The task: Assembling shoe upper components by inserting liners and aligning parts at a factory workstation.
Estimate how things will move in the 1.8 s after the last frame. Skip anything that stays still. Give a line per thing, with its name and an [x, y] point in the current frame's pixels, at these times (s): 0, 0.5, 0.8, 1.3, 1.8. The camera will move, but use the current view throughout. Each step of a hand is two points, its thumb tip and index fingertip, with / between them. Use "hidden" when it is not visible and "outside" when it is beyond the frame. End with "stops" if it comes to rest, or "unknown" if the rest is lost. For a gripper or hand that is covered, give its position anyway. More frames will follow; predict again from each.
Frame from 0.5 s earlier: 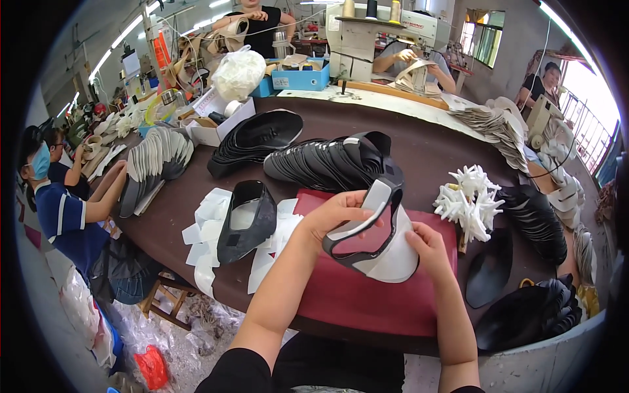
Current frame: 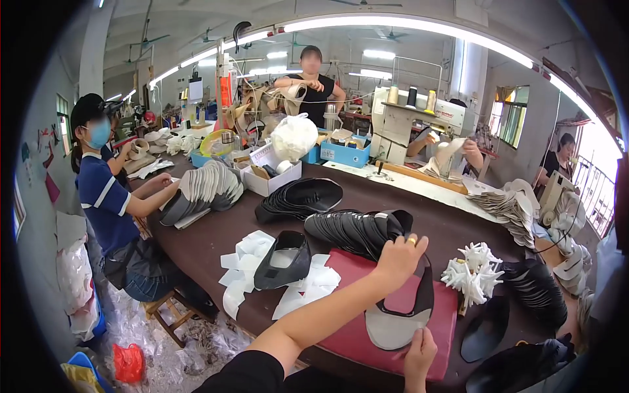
black and white shoe upper: [400, 300] [387, 315] stops
black shoe liner: [283, 260] [283, 260] [283, 260] [288, 263] [288, 276]
left hand: [403, 261]/[414, 241] [378, 358]/[385, 346] [346, 337]/[357, 328] [307, 246]/[307, 232] [264, 267]/[257, 248]
right hand: [412, 338]/[408, 336] [412, 358]/[411, 353] [422, 362]/[420, 357] [422, 352]/[419, 347] [425, 352]/[421, 347]

